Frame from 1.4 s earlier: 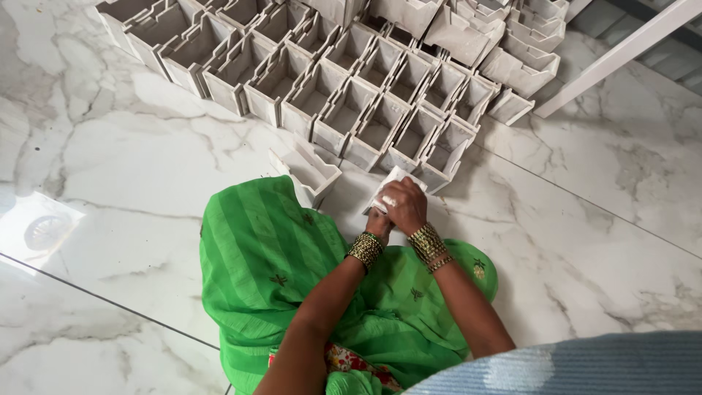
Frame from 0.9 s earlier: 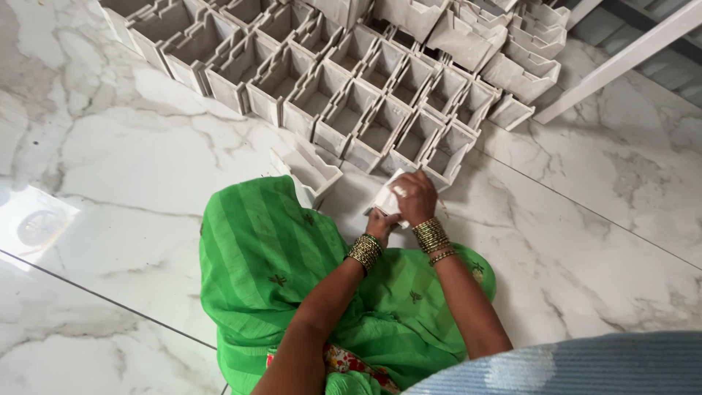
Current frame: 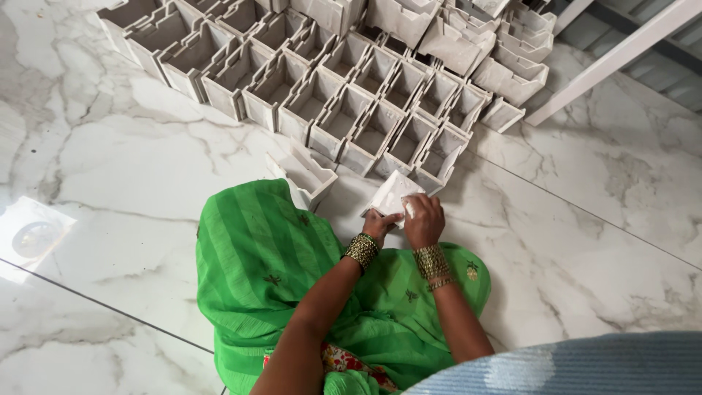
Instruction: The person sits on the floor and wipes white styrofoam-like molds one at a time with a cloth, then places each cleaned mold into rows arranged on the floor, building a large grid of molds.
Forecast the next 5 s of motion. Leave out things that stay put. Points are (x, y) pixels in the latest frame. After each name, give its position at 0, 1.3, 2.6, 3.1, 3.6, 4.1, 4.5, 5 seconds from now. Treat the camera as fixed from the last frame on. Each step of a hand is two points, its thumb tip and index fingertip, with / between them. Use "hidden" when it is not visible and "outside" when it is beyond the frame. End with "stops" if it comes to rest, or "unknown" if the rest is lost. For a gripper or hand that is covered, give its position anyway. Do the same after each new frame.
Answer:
white wiping cloth: (410, 207) (453, 217) (465, 215) (449, 221) (451, 235) (439, 219) (457, 199) (463, 174)
white bin-shaped mold: (395, 197) (418, 211) (430, 222) (458, 214) (480, 199) (476, 190) (487, 170) (487, 136)
white bin-shaped mold: (302, 177) (348, 199) (413, 221) (440, 211) (464, 195) (462, 187) (474, 169) (478, 137)
left hand: (405, 212)/(402, 201) (329, 209)/(328, 216) (389, 235)/(397, 237) (419, 231)/(419, 233) (451, 214)/(459, 205) (387, 225)/(406, 208) (384, 243)/(387, 216) (380, 252)/(381, 227)
right hand: (407, 205)/(406, 197) (444, 214)/(455, 211) (461, 202)/(464, 199) (459, 204)/(461, 201) (449, 229)/(477, 211) (438, 219)/(454, 214) (450, 198)/(467, 192) (455, 173)/(470, 166)

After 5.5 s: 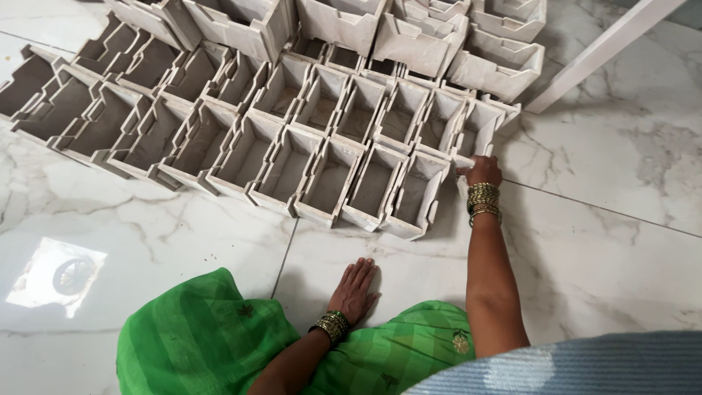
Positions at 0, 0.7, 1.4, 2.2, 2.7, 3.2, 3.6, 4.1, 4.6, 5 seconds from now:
white wiping cloth: (466, 168) (444, 205) (442, 229) (378, 213) (373, 227) (334, 215) (324, 215) (324, 233) (287, 196) (325, 208)
left hand: (376, 295)/(373, 266) (381, 287)/(377, 258) (323, 253)/(323, 227) (332, 234)/(346, 209) (332, 235)/(344, 213) (303, 209)/(306, 191) (308, 214)/(310, 193) (298, 206)/(302, 188) (251, 189)/(243, 173) (295, 186)/(284, 175)
right hand: (455, 169)/(470, 156) (449, 174)/(465, 175) (452, 201)/(451, 206) (377, 222)/(381, 203) (380, 226)/(378, 224) (337, 219)/(335, 209) (324, 216)/(323, 211) (320, 238)/(324, 230) (289, 199)/(289, 195) (312, 220)/(310, 207)

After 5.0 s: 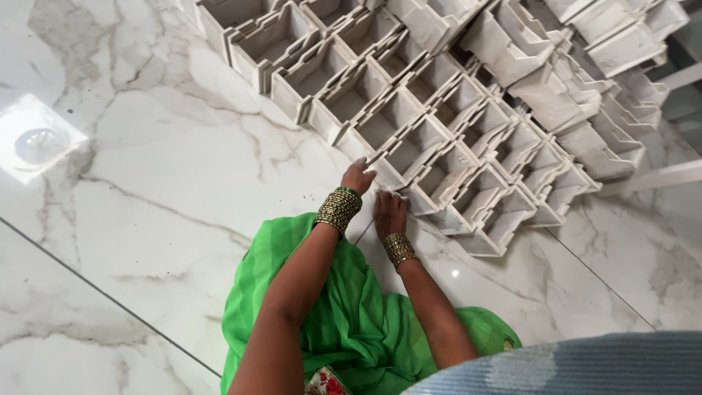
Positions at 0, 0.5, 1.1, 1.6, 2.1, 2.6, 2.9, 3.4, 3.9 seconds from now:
white wiping cloth: (395, 195) (431, 234) (435, 211) (431, 219) (441, 252) (457, 259) (445, 254) (451, 255) (443, 259)
white bin-shaped mold: (473, 201) (473, 201) (473, 201) (473, 201) (473, 201) (473, 201) (459, 191) (458, 189) (448, 193)
left hand: (381, 165)/(371, 151) (392, 201)/(391, 155) (381, 200)/(387, 156) (381, 200)/(385, 156) (394, 234)/(402, 214) (431, 223)/(447, 210) (452, 208)/(441, 208) (457, 213)/(462, 206) (417, 182)/(413, 175)
right hand: (379, 201)/(381, 189) (432, 237)/(433, 228) (438, 213)/(438, 205) (422, 224)/(422, 211) (442, 249)/(438, 242) (459, 248)/(466, 235) (442, 247)/(448, 226) (453, 245)/(456, 227) (438, 249)/(444, 234)

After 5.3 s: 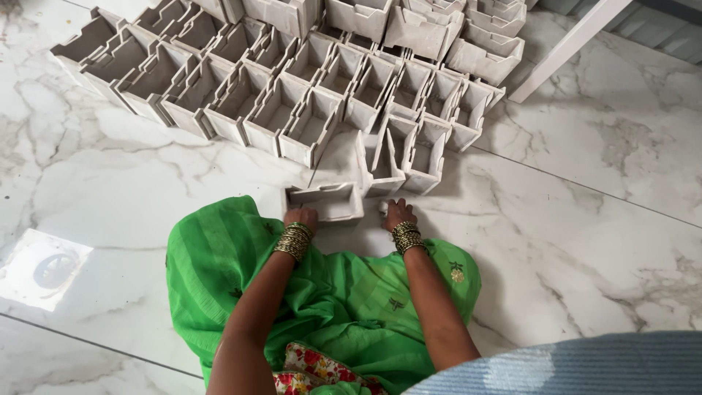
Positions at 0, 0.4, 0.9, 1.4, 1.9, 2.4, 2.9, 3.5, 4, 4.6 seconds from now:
white wiping cloth: (386, 212) (382, 214) (388, 225) (388, 225) (388, 225) (388, 225) (388, 225) (382, 211) (390, 201) (356, 169)
white bin-shaped mold: (324, 204) (321, 207) (323, 206) (324, 204) (326, 203) (327, 204) (327, 201) (328, 199) (343, 182) (331, 182)
white bin-shaped mold: (386, 156) (386, 156) (393, 152) (395, 148) stops
left hand: (312, 212)/(311, 215) (317, 217)/(318, 221) (317, 221)/(319, 224) (320, 221)/(322, 227) (323, 217)/(326, 223) (324, 219)/(326, 224) (324, 215)/(326, 221) (330, 208)/(331, 214) (358, 205)/(345, 188) (355, 199)/(349, 186)
right hand: (382, 224)/(388, 200) (381, 221)/(389, 204) (375, 186)/(387, 168) (377, 173)/(387, 168) (386, 174)/(384, 161) (386, 172)/(386, 156) (389, 173)/(392, 157) (375, 197)/(389, 196) (386, 192)/(392, 177) (366, 178)/(372, 152)

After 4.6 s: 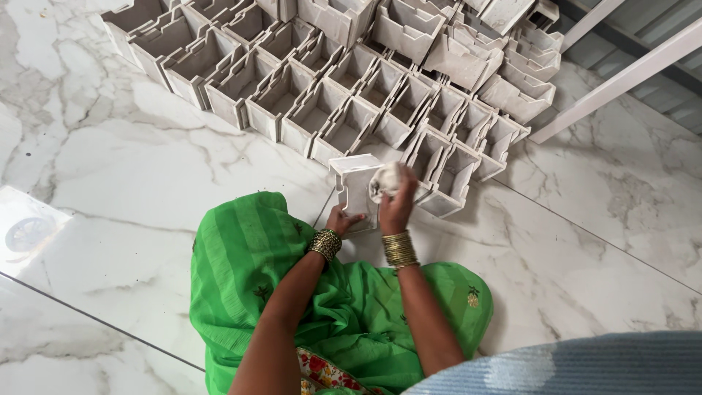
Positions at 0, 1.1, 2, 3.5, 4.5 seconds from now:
white wiping cloth: (386, 182) (409, 223) (354, 198) (395, 206) (377, 246)
white bin-shaped mold: (356, 191) (367, 202) (360, 212) (366, 210) (365, 208)
left hand: (373, 211)/(367, 197) (348, 208)/(353, 191) (360, 198)/(358, 195) (351, 197)/(353, 194) (348, 200)/(350, 194)
right hand: (387, 192)/(399, 168) (415, 218)/(423, 210) (356, 211)/(346, 194) (397, 196)/(391, 187) (366, 224)/(372, 215)

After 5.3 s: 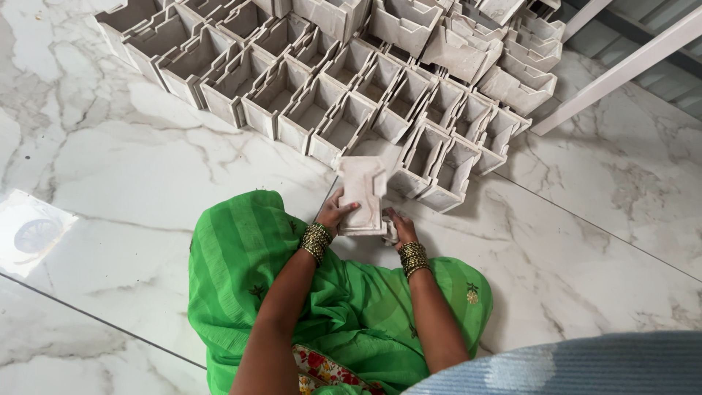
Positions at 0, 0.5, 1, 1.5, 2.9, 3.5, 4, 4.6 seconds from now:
white wiping cloth: (391, 230) (382, 232) (393, 223) (392, 217) (373, 226) stops
white bin-shaped mold: (361, 195) (350, 200) (349, 200) (354, 193) (382, 151) stops
white bin-shaped mold: (342, 131) (342, 131) (342, 131) (342, 131) (342, 131) (341, 129) (340, 131) (321, 166)
left hand: (363, 201)/(360, 181) (366, 217)/(345, 185) (364, 218)/(351, 185) (377, 198)/(369, 182) (380, 187)/(382, 152) (341, 150)/(341, 127) (336, 152)/(330, 149) (312, 190)/(311, 194)
right hand: (387, 204)/(380, 207) (385, 208)/(377, 217) (391, 204)/(397, 205) (388, 202)/(396, 202) (370, 214)/(378, 212) stops

